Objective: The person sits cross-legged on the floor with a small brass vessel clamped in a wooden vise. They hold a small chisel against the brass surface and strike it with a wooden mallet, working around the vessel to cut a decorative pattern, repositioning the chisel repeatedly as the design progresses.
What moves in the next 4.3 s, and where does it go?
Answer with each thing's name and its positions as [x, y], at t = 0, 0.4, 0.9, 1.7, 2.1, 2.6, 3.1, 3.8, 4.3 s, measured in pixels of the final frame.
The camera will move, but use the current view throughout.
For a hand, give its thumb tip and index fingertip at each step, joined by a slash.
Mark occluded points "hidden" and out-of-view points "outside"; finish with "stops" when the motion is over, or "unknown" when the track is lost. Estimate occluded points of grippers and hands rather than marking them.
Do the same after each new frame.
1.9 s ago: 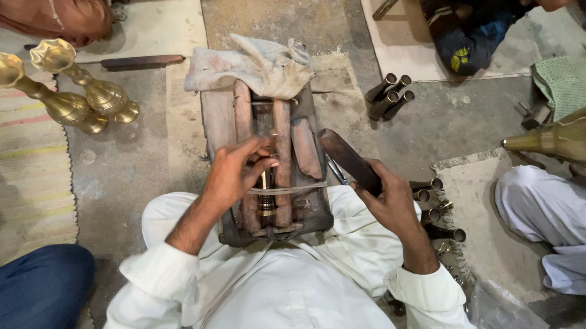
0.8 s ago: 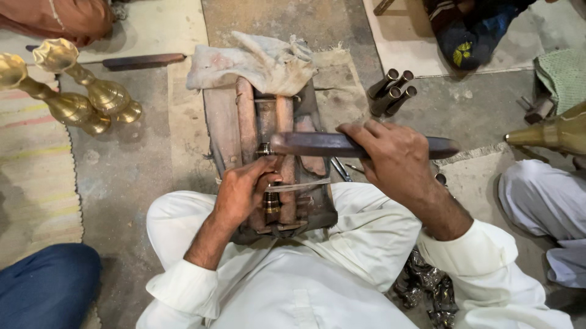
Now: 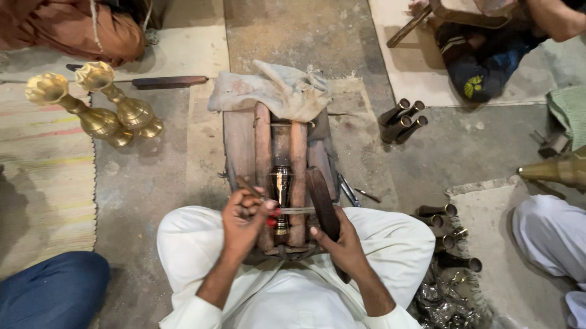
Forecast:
dark wooden mallet stick: [328, 219] [330, 216] [329, 216] [349, 214] [344, 193] [337, 162] [359, 152] [370, 170] [371, 172]
small chisel: [254, 192] [240, 199] [240, 216] [247, 172] [257, 182] [259, 193] [272, 188] [290, 181] [286, 183]
grey cord loop: [293, 211] [281, 209] [280, 222] [293, 218] stops
left hand: [269, 203]/[262, 191] [246, 216]/[243, 203] [243, 233]/[242, 217] [263, 188]/[256, 172] [275, 192]/[262, 185] [280, 193]/[267, 190] [287, 196]/[279, 187] [287, 196]/[290, 176] [284, 194]/[284, 179]
right hand: [312, 230]/[318, 213] [313, 221]/[317, 213] [313, 221]/[318, 218] [340, 214]/[337, 209] [336, 216]/[332, 193] [330, 167]/[312, 148] [352, 158]/[330, 138] [374, 181]/[363, 154] [375, 180]/[362, 152]

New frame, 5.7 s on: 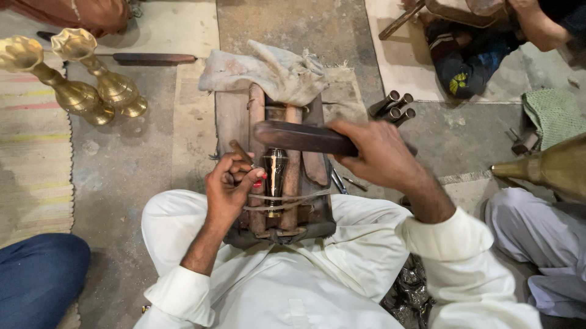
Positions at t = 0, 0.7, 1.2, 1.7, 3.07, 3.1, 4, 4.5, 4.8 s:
dark wooden mallet stick: [330, 141] [357, 176] [361, 174] [357, 183] [361, 169] [361, 167] [362, 173] [375, 170] [360, 174]
small chisel: [244, 155] [301, 168] [303, 168] [278, 165] [292, 172] [292, 172] [304, 167] stops
left hand: [259, 171]/[252, 158] [292, 179]/[300, 165] [290, 180]/[298, 167] [278, 175]/[274, 157] [286, 182]/[283, 172] [287, 182]/[283, 172] [294, 180]/[298, 167] [286, 180]/[292, 165] [288, 176]/[296, 163]
right hand: [339, 156]/[328, 130] [362, 189]/[367, 164] [365, 194]/[365, 165] [364, 197]/[359, 173] [368, 178]/[362, 153] [368, 178]/[362, 152] [363, 190]/[367, 171] [360, 182]/[370, 170] [370, 188]/[369, 161]

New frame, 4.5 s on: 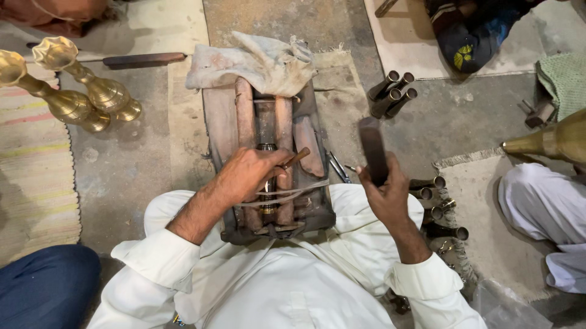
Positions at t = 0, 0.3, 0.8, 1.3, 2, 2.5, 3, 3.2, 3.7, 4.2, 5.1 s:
dark wooden mallet stick: [375, 157] [358, 162] [357, 157] [354, 145] [334, 138] [358, 140] [369, 147] [366, 151] [353, 141] [339, 148] [269, 144]
small chisel: [293, 160] [296, 159] [288, 158] [273, 163] [274, 161] [274, 160] [284, 159] [286, 160] [263, 158] [246, 162] [236, 185]
left hand: [282, 173]/[288, 158] [284, 170]/[292, 156] [280, 171]/[280, 159] [272, 173]/[272, 156] [273, 174]/[266, 167] [277, 168]/[270, 155] [278, 172]/[278, 158] [279, 174]/[281, 158] [270, 170]/[263, 156] [260, 169]/[248, 166] [253, 195]/[244, 184]
right hand: [360, 170]/[370, 157] [370, 175]/[367, 149] [363, 167]/[360, 143] [357, 154]/[346, 128] [342, 140]/[327, 121] [360, 149]/[351, 130] [373, 153]/[363, 132] [368, 161]/[361, 138] [354, 145]/[341, 127] [340, 159]/[341, 132] [253, 161]/[270, 135]

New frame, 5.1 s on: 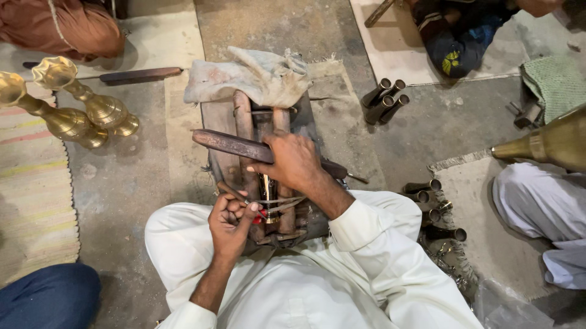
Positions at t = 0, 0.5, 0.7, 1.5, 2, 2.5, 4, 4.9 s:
dark wooden mallet stick: [267, 154] [340, 174] [341, 188] [325, 173] [330, 170] [367, 155] [355, 147] [353, 146]
small chisel: [236, 196] [210, 181] [225, 162] [253, 165] [268, 149] [297, 148] [263, 155] [256, 151]
left hand: [253, 205]/[244, 195] [227, 195]/[219, 181] [241, 177]/[235, 164] [269, 174]/[254, 170] [276, 161]/[272, 143] [285, 163]/[292, 140] [275, 163]/[262, 156] [271, 168]/[264, 161]
right hand: [252, 172]/[268, 146] [330, 173]/[325, 167] [332, 186]/[324, 183] [321, 198]/[323, 181] [319, 191]/[322, 177] [352, 174]/[363, 159] [358, 157]/[351, 133] [353, 141]/[345, 130]

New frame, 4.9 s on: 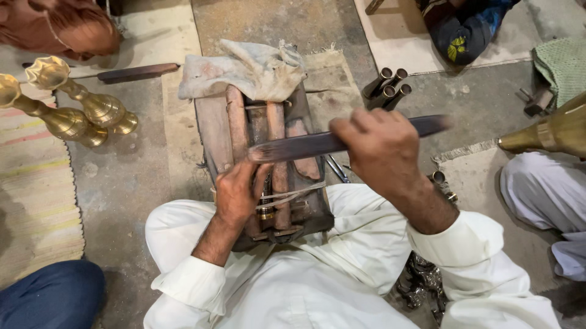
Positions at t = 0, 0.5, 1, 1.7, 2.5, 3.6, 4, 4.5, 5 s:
dark wooden mallet stick: [348, 139] [347, 147] [363, 145] [352, 131] [336, 139] [266, 153] [310, 154] [314, 200] [316, 195]
small chisel: [251, 146] [247, 144] [293, 143] [280, 146] hidden [219, 194] [234, 196] [230, 196] [230, 186]
grey cord loop: [282, 197] [282, 197] [282, 197] [282, 197] [282, 197] [270, 200] [272, 200] [271, 198] [272, 194]
left hand: [268, 164]/[260, 157] [263, 150]/[249, 140] [283, 160]/[287, 140] [277, 158]/[267, 151] [270, 168]/[260, 165] [239, 202]/[226, 193] [253, 203]/[242, 194] [250, 200]/[238, 193] [251, 192]/[238, 185]
right hand: [348, 134]/[339, 123] [351, 164]/[351, 142] [347, 164]/[358, 148] [361, 143]/[357, 119] [341, 139]/[332, 124] [251, 166]/[271, 148] [296, 172]/[304, 166] [299, 206]/[304, 206] [300, 194]/[306, 198]

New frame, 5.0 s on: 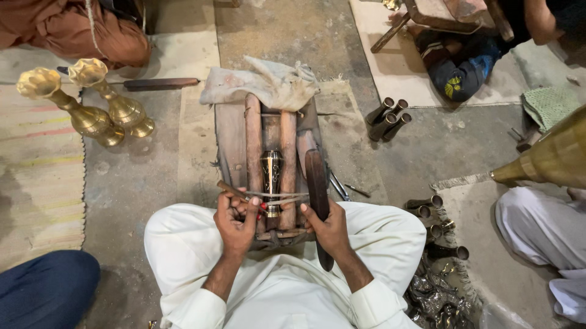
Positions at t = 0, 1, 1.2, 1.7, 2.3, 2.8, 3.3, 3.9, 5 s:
dark wooden mallet stick: [319, 208] [321, 205] [322, 209] [323, 213] [330, 212] [365, 182] [369, 166] [352, 137] [360, 184]
small chisel: [236, 193] [237, 189] [237, 193] [240, 196] [262, 153] [300, 159] [291, 159] [268, 158] [308, 171]
left hand: [256, 200]/[244, 193] [254, 197]/[244, 190] [255, 201]/[245, 194] [255, 206]/[246, 199] [265, 172]/[263, 158] [288, 176]/[294, 158] [280, 173]/[280, 159] [276, 173]/[267, 163] [290, 180]/[302, 168]
right hand: [303, 206]/[308, 211] [306, 203]/[310, 207] [305, 208]/[309, 211] [307, 214]/[312, 217] [318, 214]/[315, 202] [351, 194]/[363, 180] [366, 175]/[358, 144] [347, 140]/[329, 116] [367, 201]/[368, 169]

